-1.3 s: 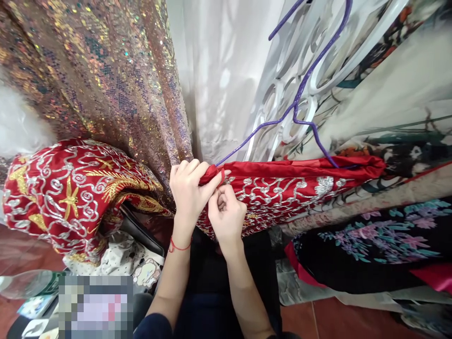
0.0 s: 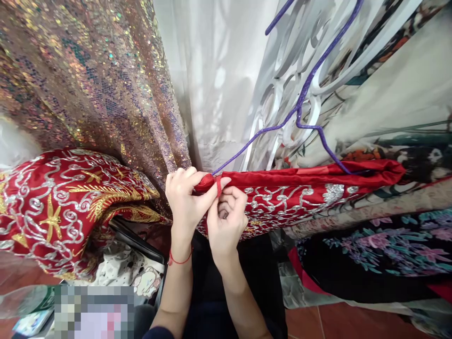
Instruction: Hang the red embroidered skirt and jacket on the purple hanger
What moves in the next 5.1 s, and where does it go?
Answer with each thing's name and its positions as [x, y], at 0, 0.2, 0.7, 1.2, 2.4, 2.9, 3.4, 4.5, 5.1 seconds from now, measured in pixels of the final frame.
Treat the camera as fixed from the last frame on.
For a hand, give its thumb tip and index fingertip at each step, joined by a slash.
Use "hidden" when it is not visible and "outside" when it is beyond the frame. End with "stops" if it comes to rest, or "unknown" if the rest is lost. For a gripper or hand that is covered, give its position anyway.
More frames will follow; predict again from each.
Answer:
red embroidered skirt: [279, 200] [277, 200] [276, 203] [276, 204] [258, 214] [259, 214] [253, 207] [251, 279] outside
purple hanger: [298, 111] [298, 111] [299, 112] [299, 111] [292, 112] [288, 108] [284, 104] [266, 125] [266, 125]
left hand: [219, 175]/[208, 188] [216, 175]/[209, 188] [223, 181]/[208, 192] [224, 180]/[213, 189] [208, 180]/[199, 177] [178, 183]/[181, 175] unknown
right hand: [216, 195]/[219, 191] [216, 195]/[218, 192] [216, 201]/[217, 199] [217, 208]/[218, 221] [317, 200]/[326, 178] [345, 191]/[349, 182] [355, 189]/[355, 190] [330, 311]/[336, 313] outside

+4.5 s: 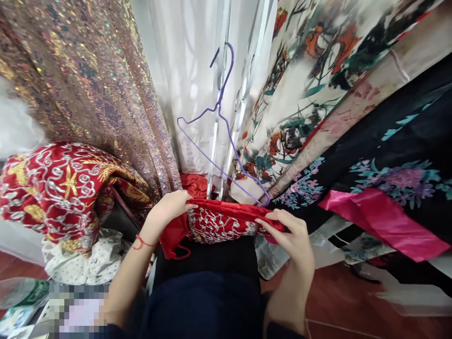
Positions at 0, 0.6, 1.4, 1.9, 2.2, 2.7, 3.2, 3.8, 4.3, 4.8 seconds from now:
red embroidered skirt: [219, 222] [194, 231] [155, 180] [56, 174] [47, 154] [54, 216] [49, 224] [48, 218] [89, 204] [170, 201]
left hand: [195, 206]/[190, 211] [175, 166]/[182, 167] [52, 54]/[22, 44] outside unknown
right hand: [259, 221]/[264, 224] [213, 266]/[205, 234] unknown

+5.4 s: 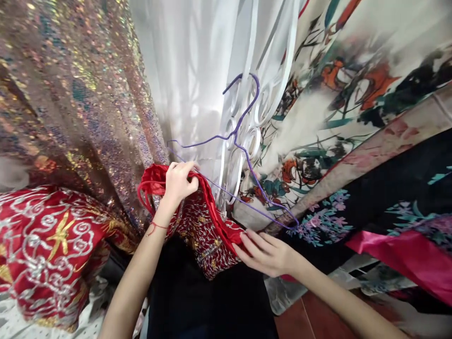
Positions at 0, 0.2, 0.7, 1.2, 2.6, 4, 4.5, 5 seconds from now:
red embroidered skirt: [203, 224] [210, 227] [220, 230] [222, 226] [233, 231] [224, 220] [221, 217] [216, 210]
purple hanger: [234, 137] [234, 137] [234, 137] [229, 133] [233, 134] [235, 136] [242, 137] [244, 136]
left hand: [193, 178]/[199, 173] [199, 188]/[208, 179] [194, 191]/[198, 179] [191, 197]/[192, 186] [199, 202]/[199, 190] [183, 224]/[173, 226] [165, 186]/[171, 193] [130, 145]/[133, 158]
right hand: [246, 255]/[235, 248] [246, 268]/[241, 263] [268, 242]/[260, 245] [277, 222]/[269, 222] [311, 216]/[303, 216] [250, 178]/[244, 175] [259, 181]/[253, 174] [270, 183]/[263, 176]

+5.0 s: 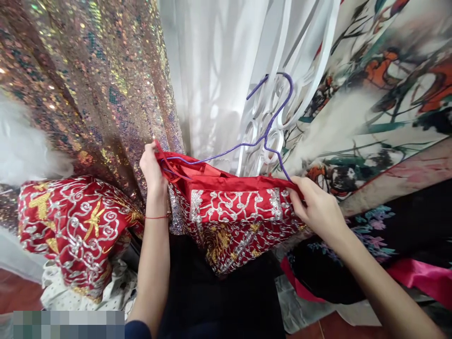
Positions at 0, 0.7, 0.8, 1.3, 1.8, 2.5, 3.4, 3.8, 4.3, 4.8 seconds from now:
red embroidered skirt: [230, 212] [243, 216] [239, 213] [226, 227] [242, 214] [243, 226] [244, 216] stops
left hand: [152, 143]/[155, 155] [175, 159]/[173, 164] [181, 162]/[171, 164] [179, 168]/[173, 177] [186, 164]/[184, 171] [189, 165]/[185, 174] [184, 178]/[171, 170] [195, 172]/[177, 168] [175, 181]/[171, 176] [158, 186]/[164, 186]
right hand: [291, 190]/[284, 181] [284, 206]/[277, 198] [270, 207]/[270, 191] [220, 207]/[219, 203] [216, 260]/[210, 272] [233, 184]/[225, 182] [230, 164]/[222, 167] [228, 167]/[220, 171] [228, 168]/[219, 172] [228, 175]/[223, 176]

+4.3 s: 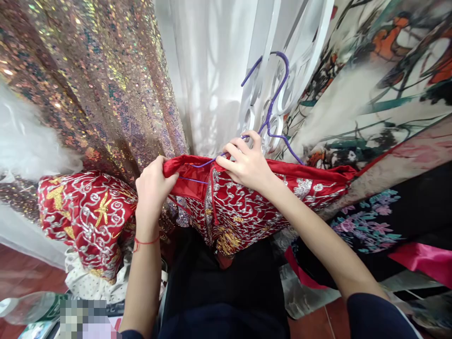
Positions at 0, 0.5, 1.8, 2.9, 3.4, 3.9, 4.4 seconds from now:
left hand: [175, 172]/[172, 168] [160, 178]/[166, 178] [193, 175]/[198, 156] [204, 164]/[202, 158] [205, 164]/[210, 161] [208, 163]/[202, 171] [205, 157]/[212, 162]
right hand: [226, 158]/[218, 162] [225, 164]/[221, 166] [221, 155]/[219, 157] [202, 122]/[196, 120] [237, 167]/[241, 166] [238, 166]/[240, 173] [228, 156]/[225, 162]

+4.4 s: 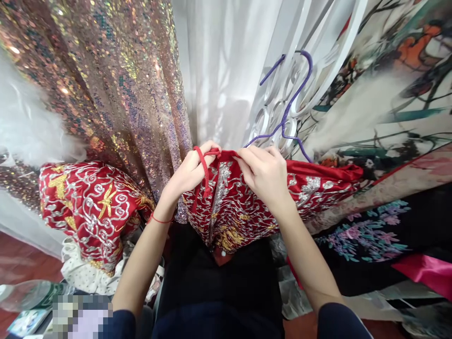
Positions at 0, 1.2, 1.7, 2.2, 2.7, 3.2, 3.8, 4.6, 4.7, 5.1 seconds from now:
red embroidered skirt: [247, 200] [261, 192] [264, 193] [266, 193] [258, 192] [262, 195] [261, 197] [253, 197] stops
left hand: [217, 155]/[222, 160] [230, 164]/[227, 166] [228, 167]/[227, 168] [229, 167]/[225, 168] [227, 161]/[224, 161] [201, 214]/[198, 212] [216, 221]/[222, 223] [212, 141]/[201, 152] [212, 148]/[203, 160] [201, 152]/[201, 154]
right hand: [240, 156]/[236, 161] [212, 216]/[211, 219] [213, 211]/[216, 215] [212, 213]/[212, 218] [210, 216]/[208, 221] [207, 213]/[205, 217] [221, 184]/[218, 193] [338, 179]/[352, 178] [337, 184]/[347, 181] [353, 159]/[347, 163]

